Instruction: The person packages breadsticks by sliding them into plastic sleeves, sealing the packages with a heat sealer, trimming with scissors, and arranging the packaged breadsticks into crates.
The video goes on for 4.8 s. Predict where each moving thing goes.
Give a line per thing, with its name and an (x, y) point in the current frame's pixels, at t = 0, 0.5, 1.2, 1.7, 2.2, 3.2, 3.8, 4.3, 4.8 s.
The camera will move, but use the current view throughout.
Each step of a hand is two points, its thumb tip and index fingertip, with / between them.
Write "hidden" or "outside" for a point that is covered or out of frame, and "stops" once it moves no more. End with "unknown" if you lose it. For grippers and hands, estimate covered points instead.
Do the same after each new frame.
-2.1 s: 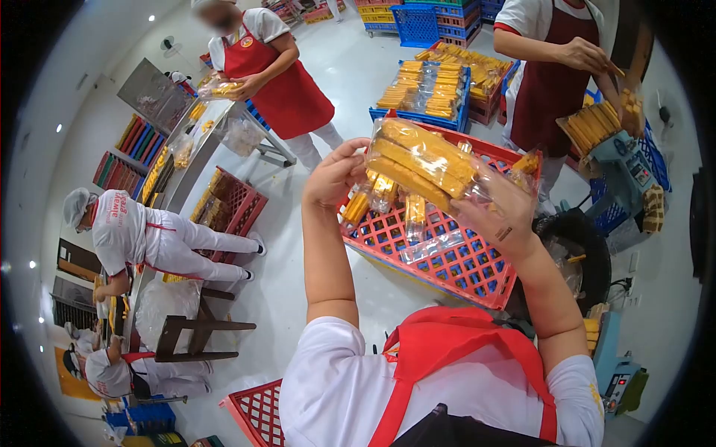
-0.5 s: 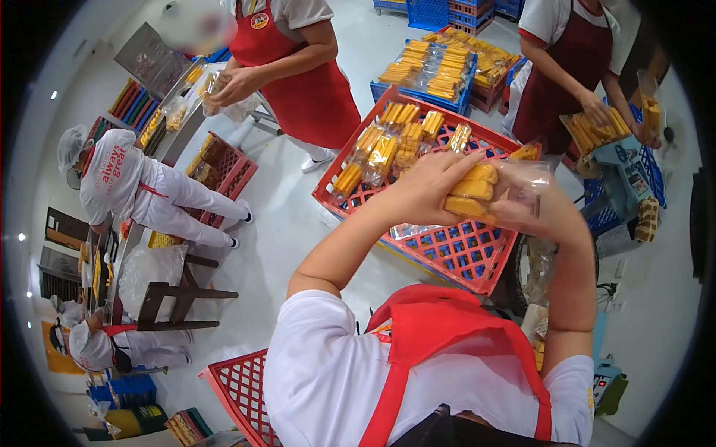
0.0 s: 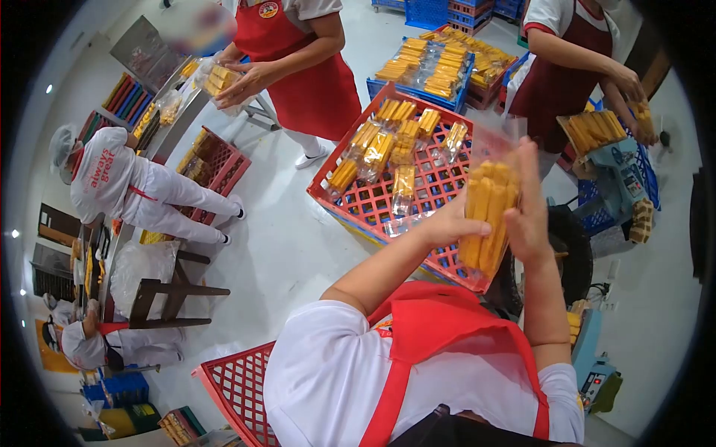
clear bag of breadsticks: (489, 212) (506, 223) (446, 268) (421, 259) (476, 257) (481, 268) stops
clear bag of breadsticks: (404, 184) (404, 184) (404, 184) (404, 184) (404, 181) (505, 158) (503, 146) (514, 179) (537, 195)
left hand: (490, 231)/(496, 176) (497, 188)/(525, 199) (442, 246)/(461, 260) (431, 239)/(444, 253) (396, 201)/(399, 205) (454, 125)/(438, 96) (486, 125)/(497, 115) (506, 151)/(528, 151) (523, 156)/(556, 177)
right hand: (500, 212)/(520, 149) (481, 174)/(479, 184) (493, 229)/(490, 222) (468, 260)/(468, 258) (473, 277)/(473, 277) (534, 207)/(521, 182) (519, 198)/(533, 168) (537, 158)/(524, 143) (582, 200)/(577, 203)

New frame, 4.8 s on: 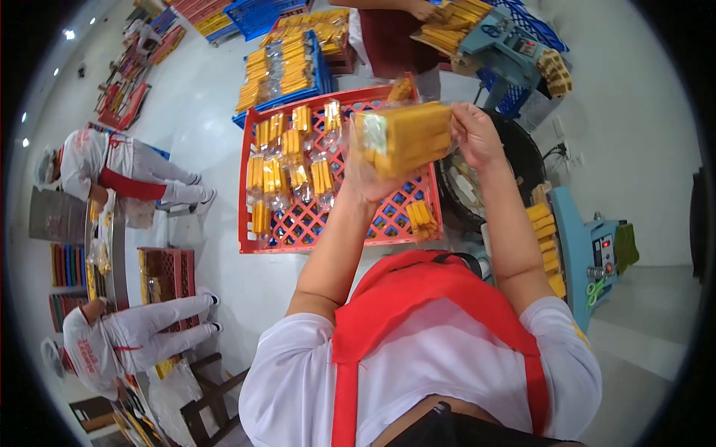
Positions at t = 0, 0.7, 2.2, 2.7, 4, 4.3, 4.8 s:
clear bag of breadsticks: (403, 137) (512, 66) (425, 98) (429, 122) (408, 153) (412, 157) (378, 164)
left hand: (358, 115)/(408, 108) (547, 97)/(477, 33) (443, 145)/(374, 83) (436, 158)/(388, 96) (401, 130)/(445, 133) (357, 138)/(407, 133) (336, 157)/(361, 162)
right hand: (458, 107)/(455, 113) (505, 153)/(504, 149) (454, 111)/(421, 103) (456, 124)/(421, 114) (469, 88)/(452, 95) (475, 96)/(471, 111) (436, 213)/(418, 156)

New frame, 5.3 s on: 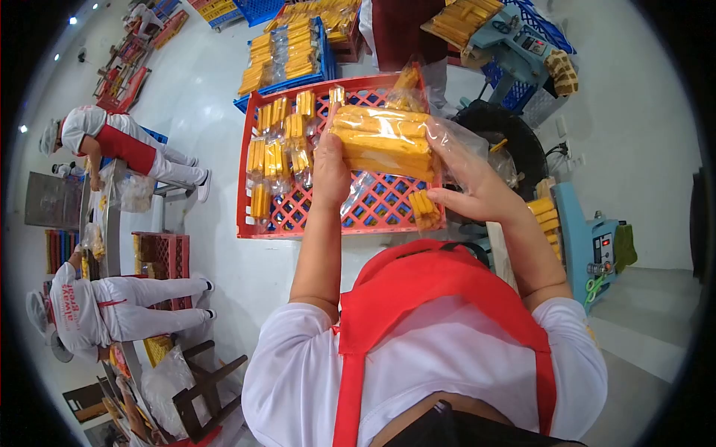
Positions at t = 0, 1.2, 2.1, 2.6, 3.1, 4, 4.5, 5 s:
clear bag of breadsticks: (383, 142) (532, 152) (508, 145) (493, 143) (496, 128) (399, 169) (368, 210) (384, 202)
left hand: (330, 132)/(338, 107) (517, 120)/(538, 134) (495, 111)/(511, 127) (464, 110)/(497, 121) (461, 110)/(472, 108) (393, 151)/(432, 161) (332, 247)/(338, 247) (323, 202)/(328, 203)
right hand: (436, 191)/(432, 130) (543, 133)/(543, 115) (520, 113)/(494, 114) (502, 106)/(478, 109) (512, 118)/(507, 105) (476, 124)/(467, 100) (378, 204)/(388, 212) (398, 219)/(393, 222)

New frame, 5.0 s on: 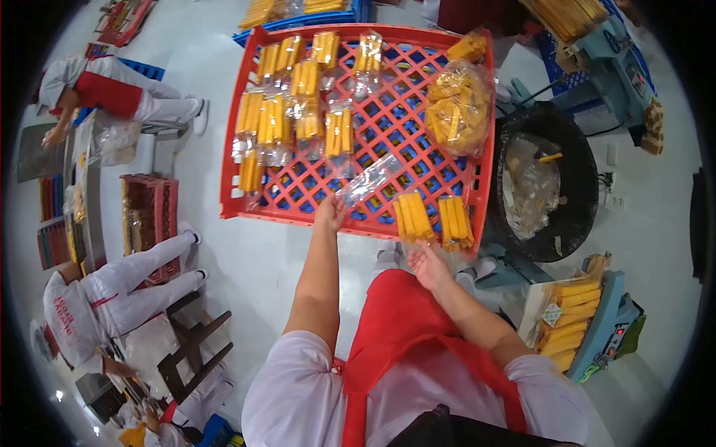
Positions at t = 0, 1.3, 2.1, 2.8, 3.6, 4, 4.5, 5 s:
clear bag of breadsticks: (339, 132) (521, 253) (591, 145) (621, 191) (630, 213) (626, 197) (575, 282) (560, 206)
right hand: (425, 242)/(417, 244) (579, 402)/(529, 372) (662, 334)/(667, 268) (655, 337)/(652, 310) (652, 377)/(663, 330) (609, 386)/(663, 346) unknown

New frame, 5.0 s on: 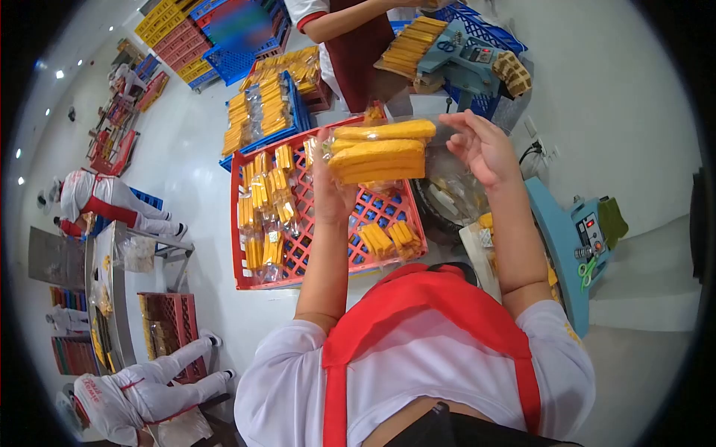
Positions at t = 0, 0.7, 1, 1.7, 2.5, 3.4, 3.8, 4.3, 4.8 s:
clear bag of breadsticks: (379, 152) (374, 147) (404, 160) (464, 186) (395, 261) (398, 222) stops
clear bag of breadsticks: (277, 181) (277, 181) (277, 181) (277, 181) (277, 181) (277, 181) (278, 179) (263, 183) (336, 164)
left hand: (322, 154)/(328, 131) (315, 137)/(332, 120) (363, 151)/(363, 131) (456, 149)/(483, 157) (379, 219)/(405, 224) (283, 258)/(283, 257) (282, 196)/(285, 196) (245, 166)/(249, 171) (286, 144)/(263, 136)
right hand: (473, 112)/(453, 116) (429, 164)/(416, 122) (427, 130)/(435, 142) (460, 140)/(447, 151) (412, 208)/(420, 213) (400, 219)/(397, 224) (401, 221)/(396, 228) (357, 193)/(355, 201) (359, 146)/(341, 127)

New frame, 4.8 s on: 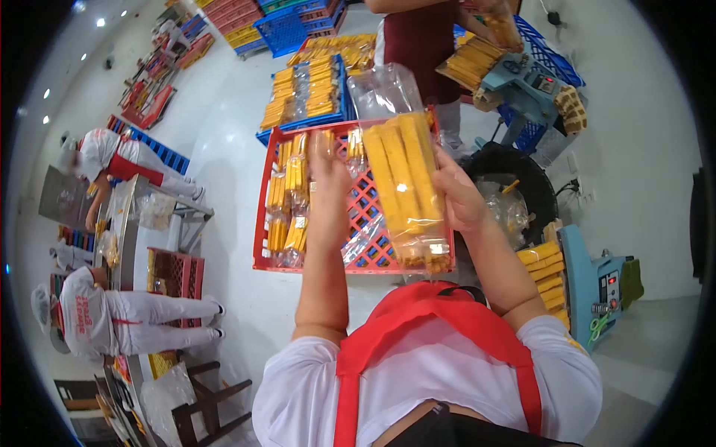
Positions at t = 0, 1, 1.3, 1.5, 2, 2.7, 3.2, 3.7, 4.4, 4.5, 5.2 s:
clear bag of breadsticks: (405, 184) (422, 184) (444, 164) (415, 169) (393, 207) (393, 214) (387, 225) (383, 229) (382, 236) (381, 237) (505, 244)
left hand: (359, 154)/(327, 133) (411, 167)/(395, 133) (408, 222)/(408, 162) (365, 201)/(391, 167) (335, 185)/(357, 167) (375, 229)/(351, 167) (372, 241)/(353, 174) (353, 238)/(340, 178) (349, 244)/(343, 174) (348, 245)/(343, 173) (472, 219)/(479, 196)
right hand: (435, 173)/(414, 141) (444, 192)/(413, 179) (436, 199)/(444, 160) (430, 214)/(431, 171) (463, 229)/(447, 196) (457, 219)/(449, 195) (457, 233)/(451, 213) (495, 242)/(495, 220) (490, 276)/(496, 268) (483, 279)/(482, 266) (536, 267)/(540, 246)

